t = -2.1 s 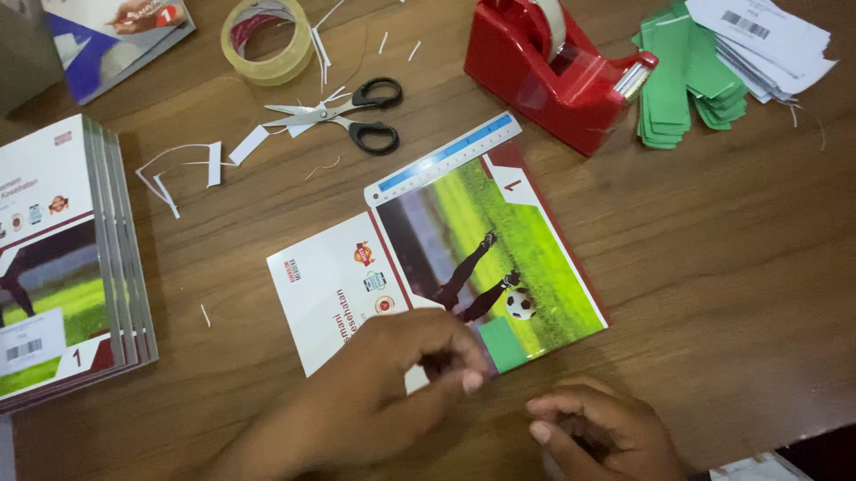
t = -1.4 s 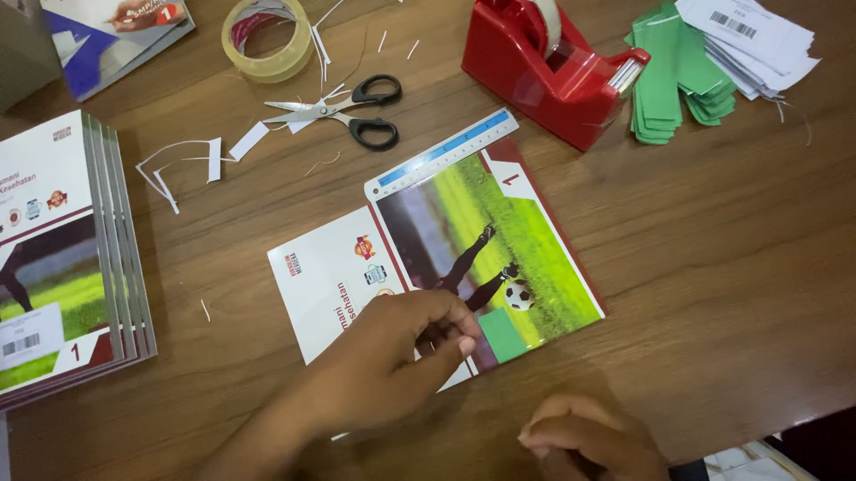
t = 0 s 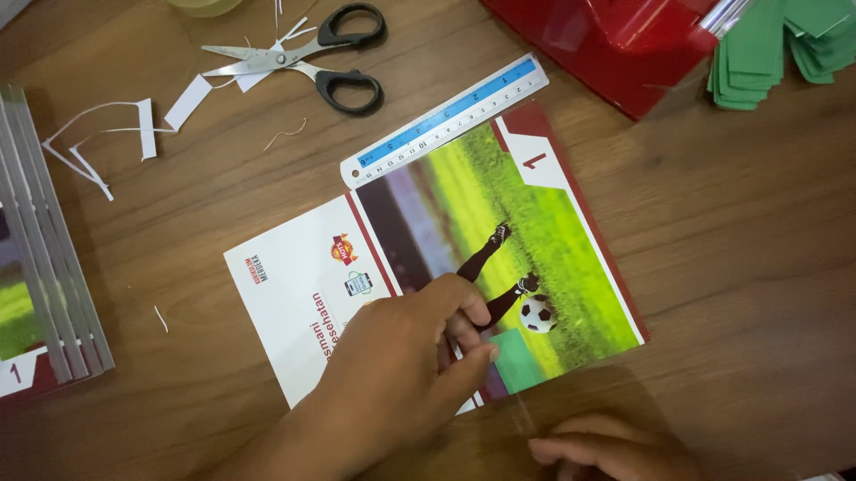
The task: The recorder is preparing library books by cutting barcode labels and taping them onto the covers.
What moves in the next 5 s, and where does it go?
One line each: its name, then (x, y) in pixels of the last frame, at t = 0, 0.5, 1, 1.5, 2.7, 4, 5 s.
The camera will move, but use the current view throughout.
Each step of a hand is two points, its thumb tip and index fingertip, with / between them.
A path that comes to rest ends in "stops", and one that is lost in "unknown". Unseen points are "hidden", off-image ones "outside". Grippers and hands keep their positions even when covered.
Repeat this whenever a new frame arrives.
textbook with soccer cover: (431, 278) (431, 278) (431, 278) (431, 278) (421, 318) (430, 317) (441, 324)
strip of clear tape: (515, 401) (517, 405) (516, 401) (517, 394) (509, 419) (516, 419) (526, 408)
left hand: (480, 360)/(477, 327) (482, 364)/(479, 326) (483, 364)/(479, 326) (476, 351)/(473, 331) (489, 463)/(502, 438) outside/(480, 440) (472, 473)/(464, 439)
right hand: outside/(539, 456) outside/(542, 454) outside/(540, 451) outside/(553, 465) (525, 434)/(534, 444) (535, 453)/(535, 451) (542, 443)/(545, 415)

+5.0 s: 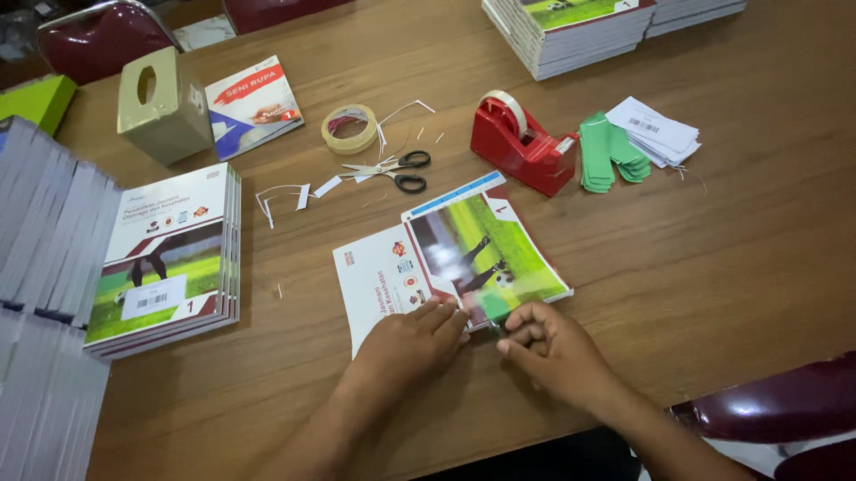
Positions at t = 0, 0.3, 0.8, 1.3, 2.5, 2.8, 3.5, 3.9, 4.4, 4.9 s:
textbook with soccer cover: (449, 273) (450, 263) (461, 309) (448, 392) (449, 387) (447, 384) (451, 383) (451, 382) (450, 383) (451, 376)
strip of clear tape: (496, 327) (495, 302) hidden hidden hidden hidden hidden hidden hidden hidden
left hand: (461, 336)/(458, 310) (444, 316)/(453, 287) (407, 317)/(421, 304) (401, 315)/(414, 303) (440, 301)/(437, 304) (432, 294)/(431, 295) (443, 305)/(443, 310) (449, 316)/(447, 312) (425, 316)/(436, 288) (425, 317)/(443, 310)
right hand: (506, 351)/(508, 334) (499, 321)/(515, 321) (494, 307)/(523, 303) (454, 312)/(468, 292) (470, 293)/(457, 277) (460, 294)/(457, 285) (473, 298)/(453, 298) (482, 302)/(454, 298) (483, 302)/(451, 306) (495, 293)/(471, 309)

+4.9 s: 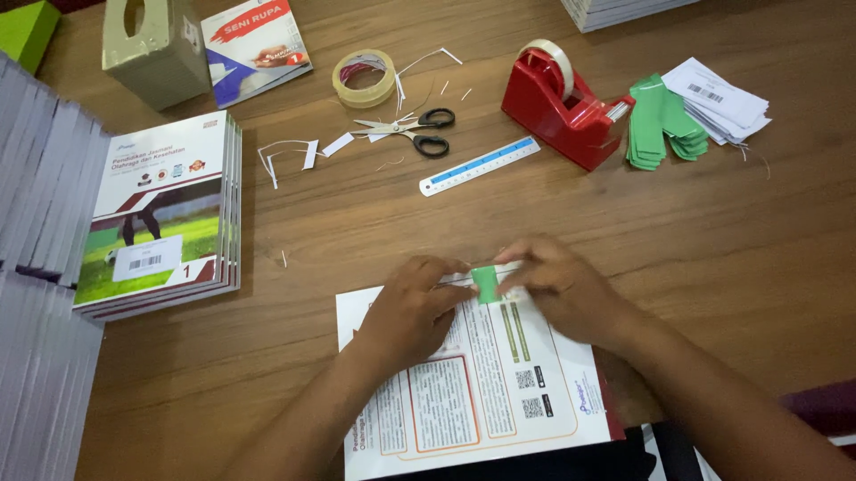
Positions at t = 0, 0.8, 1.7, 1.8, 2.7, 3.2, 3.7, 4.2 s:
textbook with soccer cover: (475, 366) (461, 332) (467, 310) (468, 311) (473, 312) (471, 319) (473, 358) (473, 358)
strip of clear tape: hidden hidden hidden hidden (632, 105) (572, 184) (510, 266) (491, 307)
left hand: (450, 302)/(470, 296) (465, 249)/(464, 239) (475, 240)/(474, 224) (475, 240)/(475, 222) (478, 240)/(476, 224) (478, 235)/(478, 226) (488, 269)/(488, 253) (485, 320)/(483, 311)
right hand: (528, 281)/(501, 297) (624, 105)/(614, 91) (639, 106)/(632, 116) (642, 104)/(634, 112) (643, 120)/(644, 124) (642, 154)/(645, 161) (547, 281)/(533, 279) (509, 324)/(498, 320)

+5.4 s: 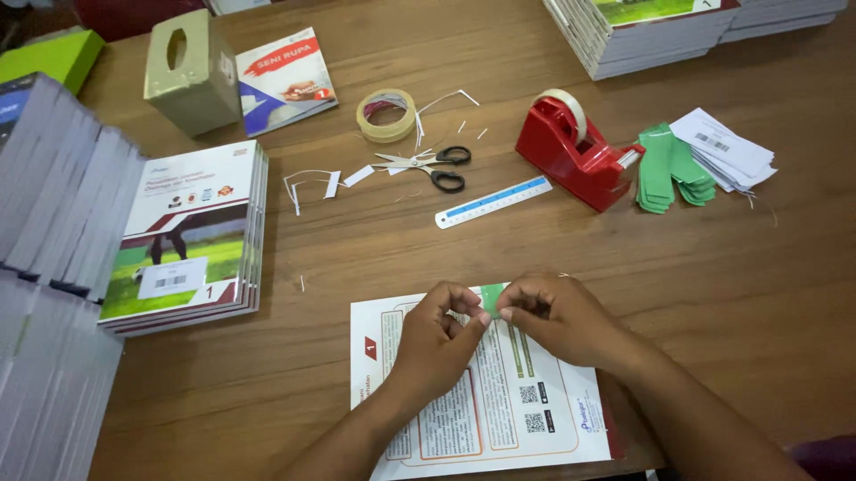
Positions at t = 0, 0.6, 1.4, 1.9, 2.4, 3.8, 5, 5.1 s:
textbook with soccer cover: (479, 381) (479, 381) (474, 384) (473, 385) (475, 380) (477, 397) (504, 375) (506, 359)
left hand: (482, 322)/(479, 304) (478, 313)/(473, 300) (477, 319)/(470, 295) (484, 322)/(474, 296) (478, 319)/(465, 291) (455, 388)/(443, 387) (454, 439)/(439, 342) (446, 424)/(435, 329)
right hand: (507, 317)/(503, 317) (511, 311)/(510, 302) (508, 317)/(510, 300) (502, 322)/(508, 302) (517, 307)/(516, 284) (539, 336)/(557, 313) (528, 448)/(515, 354) (521, 431)/(515, 336)

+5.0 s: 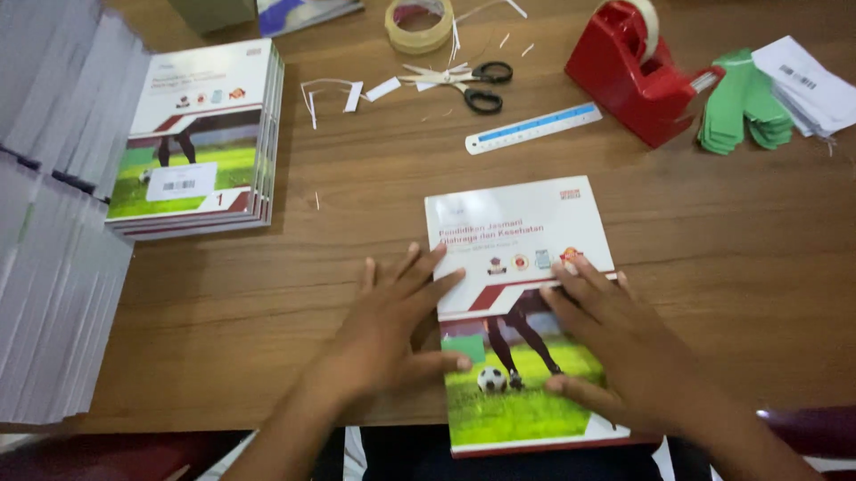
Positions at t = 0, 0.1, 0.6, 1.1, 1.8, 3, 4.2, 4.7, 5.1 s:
textbook with soccer cover: (524, 314) (528, 298) (511, 243) (497, 205) stops
black-handled scissors: (457, 81) (457, 81) (457, 81) (457, 81) (457, 81) (457, 81) (503, 63) (577, 5) outside
white barcode label: (804, 76) (804, 76) (804, 76) (804, 76) (827, 61) outside outside (473, 58) (466, 10)
left hand: (470, 369)/(462, 274) (464, 354)/(460, 259) (451, 257)/(446, 203) (566, 196)/(565, 154) (766, 200)/(777, 182) (775, 157)/(754, 135) (421, 7)/(430, 6) (453, 80)/(455, 83) (509, 62)/(507, 56)
right hand: (546, 384)/(543, 292) (540, 368)/(544, 274) (525, 297)/(527, 216) outside (855, 93)/outside outside (513, 64)/(506, 73) (526, 51)/(541, 35) outside

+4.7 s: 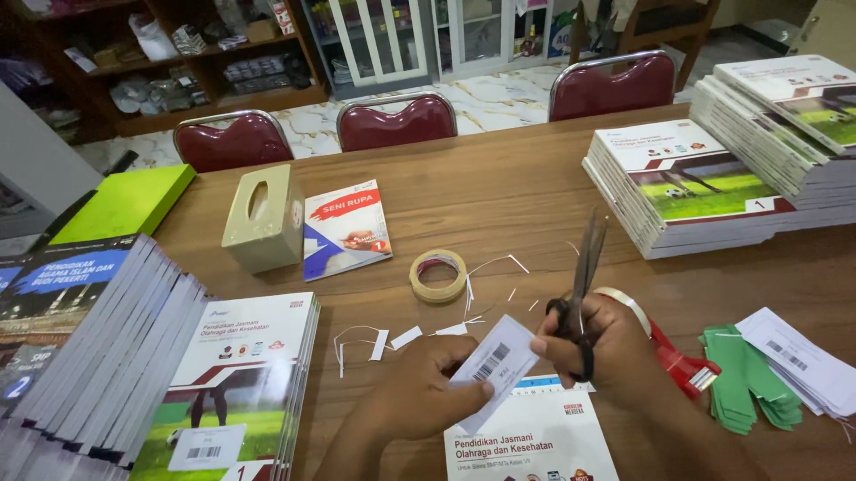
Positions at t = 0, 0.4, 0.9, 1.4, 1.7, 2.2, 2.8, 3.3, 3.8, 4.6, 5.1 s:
black-handled scissors: (578, 305) (606, 300) (515, 351) (513, 352) (510, 353) (513, 354) (513, 351) (507, 350) (503, 356) (496, 368) (493, 366)
white barcode label: (495, 369) (486, 345) (430, 339) (442, 349) (440, 347) (445, 346) (446, 346) (435, 343) (431, 344) (421, 342) (419, 341)
left hand: (479, 394)/(480, 388) (529, 391)/(525, 367) (474, 336)/(488, 339) (492, 338)/(498, 341) (487, 338)/(498, 341) (491, 335)/(503, 345) (491, 336)/(502, 343) (483, 333)/(497, 352) (480, 335)/(496, 354) (468, 347)/(476, 343) (465, 346)/(475, 342)
right hand: (540, 349)/(551, 337) (555, 330)/(559, 325) (491, 402)/(484, 342) (487, 387)/(482, 370) (486, 395)/(473, 360) (492, 390)/(482, 375) (492, 391)/(480, 369) (492, 396)/(489, 385) (491, 408)/(486, 392) (476, 415)/(486, 408) (477, 410)/(491, 410)

